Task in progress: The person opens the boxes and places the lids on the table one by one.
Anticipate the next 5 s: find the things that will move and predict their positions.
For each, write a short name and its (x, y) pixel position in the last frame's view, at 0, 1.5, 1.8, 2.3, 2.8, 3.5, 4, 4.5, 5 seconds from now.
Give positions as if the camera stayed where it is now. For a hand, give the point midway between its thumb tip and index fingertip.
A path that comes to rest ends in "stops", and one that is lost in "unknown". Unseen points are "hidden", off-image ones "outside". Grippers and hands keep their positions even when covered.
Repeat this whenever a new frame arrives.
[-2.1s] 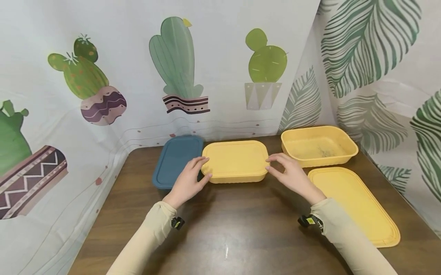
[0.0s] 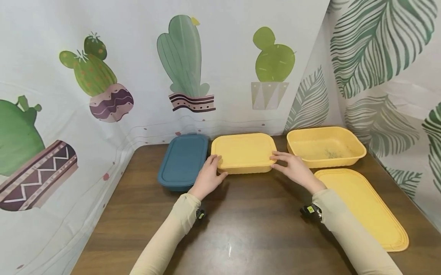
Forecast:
left hand: (226, 164) (220, 157) (219, 157) (220, 160) (226, 163) stops
right hand: (273, 162) (272, 162) (272, 162) (272, 162) (273, 163) (269, 163) (263, 162) stops

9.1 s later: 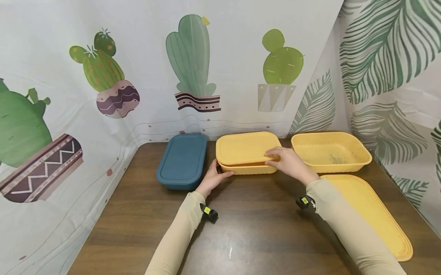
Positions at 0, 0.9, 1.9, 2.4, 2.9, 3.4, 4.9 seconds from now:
left hand: (229, 164) (229, 163) (227, 162) (223, 161) (226, 149) stops
right hand: (267, 159) (267, 157) (266, 155) (270, 153) (272, 154) (270, 154) (270, 149)

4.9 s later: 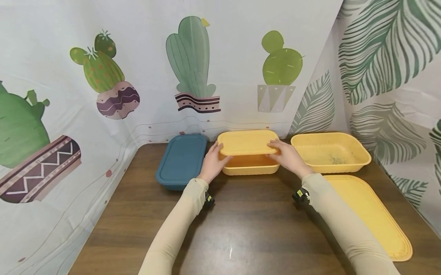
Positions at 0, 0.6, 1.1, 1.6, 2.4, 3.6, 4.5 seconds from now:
smaller yellow lid: (248, 142) (248, 141) (247, 141) (247, 135) (248, 128) (249, 138) (249, 149)
left hand: (229, 150) (227, 147) (226, 145) (226, 140) (222, 135) (222, 140) (219, 146)
right hand: (269, 149) (273, 146) (272, 145) (273, 140) (277, 135) (278, 136) (278, 141)

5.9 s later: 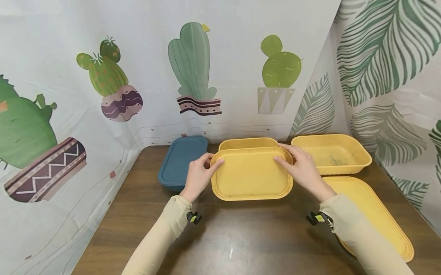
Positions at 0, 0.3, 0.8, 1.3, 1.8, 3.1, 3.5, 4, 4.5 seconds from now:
smaller yellow lid: (252, 174) (253, 180) (255, 188) (258, 192) (260, 198) (265, 205) stops
left hand: (222, 160) (225, 166) (227, 174) (230, 178) (232, 181) (235, 190) stops
right hand: (278, 151) (279, 157) (280, 164) (281, 168) (282, 173) (284, 181) (285, 182) stops

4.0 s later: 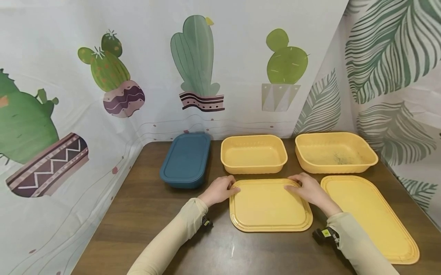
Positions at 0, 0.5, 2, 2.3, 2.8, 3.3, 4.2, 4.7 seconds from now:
left hand: (239, 188) (240, 187) (230, 175) (216, 165) (186, 155) (161, 154) (153, 165) (157, 170)
right hand: (288, 183) (288, 183) (275, 173) (265, 170) (246, 168) (229, 167) (218, 166) (217, 165)

